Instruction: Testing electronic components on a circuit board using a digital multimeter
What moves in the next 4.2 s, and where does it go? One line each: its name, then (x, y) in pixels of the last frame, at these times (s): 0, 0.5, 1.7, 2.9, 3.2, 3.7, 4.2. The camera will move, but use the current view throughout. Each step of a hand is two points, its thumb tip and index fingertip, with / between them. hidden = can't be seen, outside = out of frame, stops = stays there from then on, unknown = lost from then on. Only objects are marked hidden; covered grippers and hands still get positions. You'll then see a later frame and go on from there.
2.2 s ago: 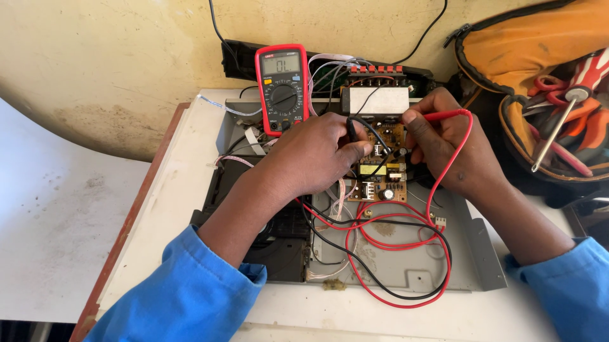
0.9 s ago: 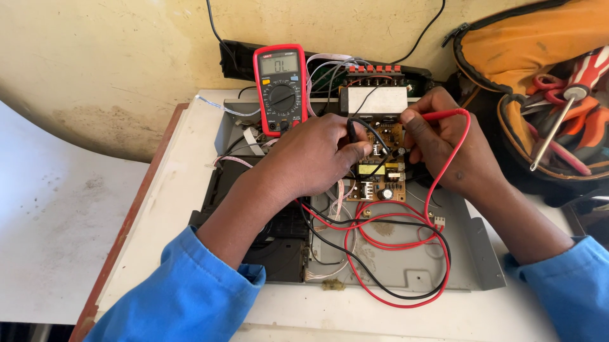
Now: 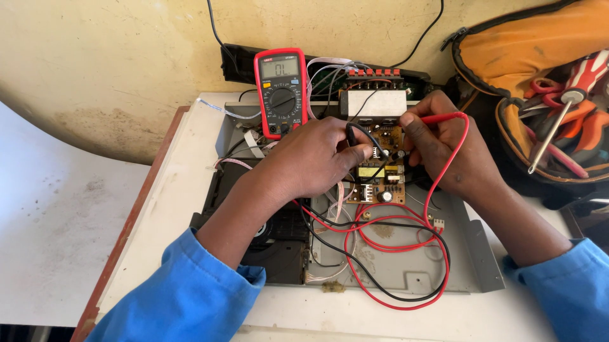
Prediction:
black test probe with lead: (350, 135) (351, 128) (264, 87) (283, 91) (336, 146) stops
left hand: (367, 149)/(367, 155) (370, 139)/(373, 147) (279, 92)/(267, 84) (322, 66)/(333, 92) (355, 150)/(361, 147) (353, 150)/(355, 142) (355, 149)/(359, 142)

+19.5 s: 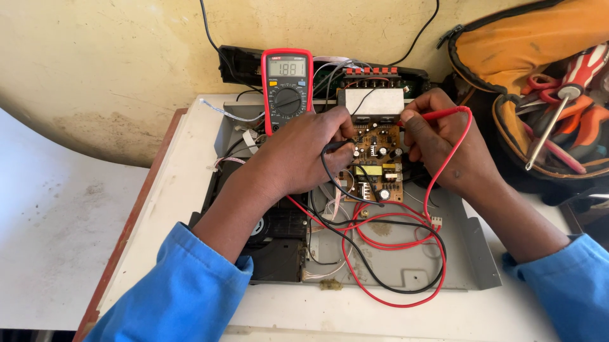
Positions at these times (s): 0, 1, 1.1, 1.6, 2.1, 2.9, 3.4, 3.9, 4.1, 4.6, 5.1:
black test probe with lead: (335, 145) (334, 143) (334, 142) (334, 141) (334, 141) (334, 141) (333, 140) (336, 144) (340, 146) (339, 135) (338, 131)
left hand: (354, 148)/(349, 141) (351, 145)/(352, 148) (351, 143)/(355, 147) (351, 142)/(356, 146) (353, 143)/(357, 145) (353, 143)/(357, 144) (351, 142)/(359, 145) (352, 146)/(364, 146) (354, 146)/(366, 146) (361, 135)/(362, 143) (356, 132)/(359, 144)

